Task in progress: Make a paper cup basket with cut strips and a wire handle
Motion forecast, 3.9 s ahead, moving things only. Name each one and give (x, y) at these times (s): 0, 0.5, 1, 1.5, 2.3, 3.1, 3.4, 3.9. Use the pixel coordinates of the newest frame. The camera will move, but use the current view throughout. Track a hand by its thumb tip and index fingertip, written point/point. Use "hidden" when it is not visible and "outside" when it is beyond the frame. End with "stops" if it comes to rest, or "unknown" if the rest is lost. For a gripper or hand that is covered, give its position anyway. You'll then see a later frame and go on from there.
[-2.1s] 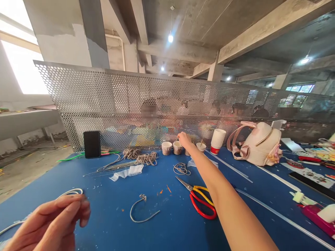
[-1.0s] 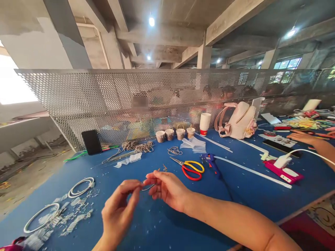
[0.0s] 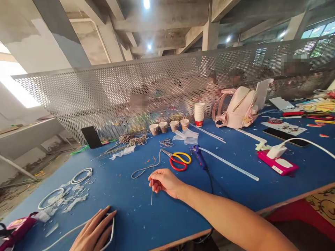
thin straight metal wire: (152, 186) (152, 185) (146, 203) (139, 189) (143, 179) (145, 183) (141, 188) (141, 200)
short gray cord: (140, 172) (139, 173) (142, 177) (145, 177) (150, 176) (147, 193) (147, 189) (149, 208)
right hand: (147, 175)/(150, 180) (147, 176)/(149, 182) (138, 196)/(145, 202) (146, 189)/(153, 200) (145, 174)/(147, 173) (142, 185)/(146, 192) (139, 208)/(140, 216) (150, 175)/(151, 177)

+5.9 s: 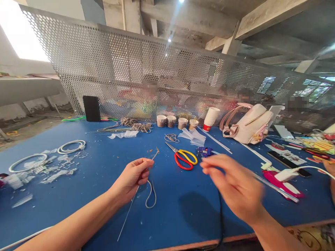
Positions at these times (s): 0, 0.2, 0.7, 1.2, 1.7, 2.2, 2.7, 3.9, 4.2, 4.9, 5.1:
thin straight metal wire: (135, 195) (137, 193) (139, 192) (138, 193) (137, 193) (141, 184) (147, 175) (149, 179) stops
short gray cord: (151, 195) (152, 194) (153, 194) (152, 194) (152, 194) (151, 195) (154, 194) (156, 190) stops
blue hot glue gun: (206, 152) (206, 152) (206, 153) (206, 153) (209, 150) (187, 160) (197, 154) (189, 146) (188, 152) stops
right hand: (222, 217)/(217, 206) (190, 158)/(186, 158) (207, 165)/(210, 172) (201, 154)/(203, 158) (205, 153)/(205, 157) (182, 171)/(181, 179) (179, 176)/(179, 185) (175, 178)/(176, 184) (175, 180)/(176, 188) (174, 180)/(174, 189) (174, 181)/(176, 190)

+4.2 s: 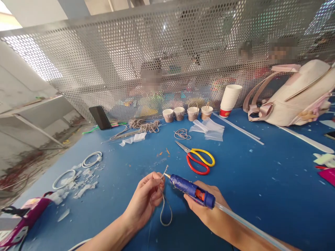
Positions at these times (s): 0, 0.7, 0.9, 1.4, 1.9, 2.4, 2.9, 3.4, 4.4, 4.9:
thin straight metal wire: (157, 199) (155, 197) (156, 198) (156, 198) (156, 198) (156, 198) (156, 198) (153, 200) (148, 202) (146, 205)
blue hot glue gun: (192, 191) (190, 191) (190, 193) (188, 195) (189, 192) (189, 194) (188, 193) (197, 179) (181, 157) (176, 160)
left hand: (163, 179)/(159, 185) (161, 180)/(157, 187) (161, 178)/(157, 186) (162, 179)/(157, 186) (163, 181)/(156, 187) (164, 180)/(158, 186) (163, 180)/(157, 186) (161, 177)/(155, 184) (156, 174)/(151, 182) (155, 174)/(151, 180)
right hand: (188, 195)/(190, 203) (186, 194)/(187, 203) (187, 196)/(190, 207) (186, 197)/(188, 205) (186, 195)/(189, 204) (185, 195)/(188, 205) (186, 195)/(188, 204) (189, 185)/(191, 190) (181, 160)/(183, 164) (175, 164)/(176, 162)

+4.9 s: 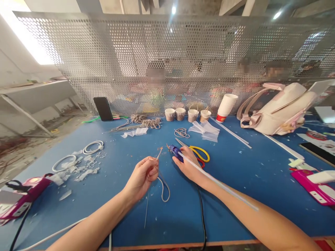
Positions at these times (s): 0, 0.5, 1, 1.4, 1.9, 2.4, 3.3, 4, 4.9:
thin straight metal wire: (149, 187) (150, 184) (148, 178) (148, 177) (146, 178) (150, 186) (162, 179) (160, 178) (160, 182)
short gray cord: (165, 190) (159, 184) (159, 184) (159, 183) (159, 181) (160, 183) (166, 184) stops
blue hot glue gun: (176, 153) (167, 166) (167, 166) (167, 166) (189, 147) (188, 150) stops
red and yellow scissors: (197, 153) (189, 154) (226, 160) (238, 158) stops
left hand: (158, 162)/(154, 167) (157, 160)/(152, 166) (154, 156)/(149, 162) (153, 155)/(149, 160) (150, 153)/(147, 158) (158, 159)/(153, 165) (169, 171)/(166, 180) (168, 167)/(164, 170) (167, 168)/(163, 176)
right hand: (174, 157)/(175, 157) (195, 157)/(189, 153) (229, 161)/(225, 158) (197, 164)/(193, 162) (192, 153)/(190, 154) (189, 154)/(191, 160) (166, 170)/(169, 175) (171, 170)/(175, 175) (170, 170)/(173, 176)

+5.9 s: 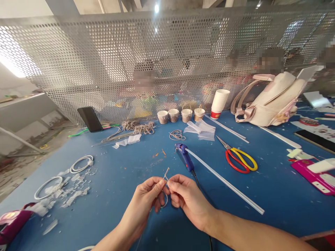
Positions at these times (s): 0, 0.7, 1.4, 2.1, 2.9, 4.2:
thin straight metal wire: (156, 197) (156, 196) (156, 198) (157, 196) (156, 208) (164, 192)
left hand: (165, 179)/(167, 190) (166, 180)/(165, 185) (166, 181)/(161, 193) (166, 180)/(166, 188) (171, 189)/(169, 196) (173, 183)/(172, 188)
right hand: (168, 182)/(172, 188) (167, 182)/(172, 186) (168, 181)/(171, 186) (170, 180)/(173, 185) (170, 175)/(175, 180) (170, 172)/(173, 178)

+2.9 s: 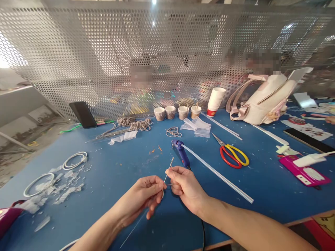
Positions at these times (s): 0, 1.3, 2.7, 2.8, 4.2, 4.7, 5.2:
thin straight metal wire: (152, 202) (160, 186) (158, 179) (158, 179) (151, 192) (150, 196) (150, 199)
left hand: (167, 183)/(164, 190) (169, 177)/(167, 183) (165, 172)/(163, 172) (165, 172)/(163, 173) (160, 167)/(160, 175) (161, 172)/(159, 180) (165, 174)/(161, 185)
right hand: (166, 171)/(170, 175) (166, 167)/(169, 174) (166, 175)/(165, 180) (165, 176)/(165, 180) (165, 172)/(167, 177) (163, 173)/(167, 179) (162, 175)/(165, 175)

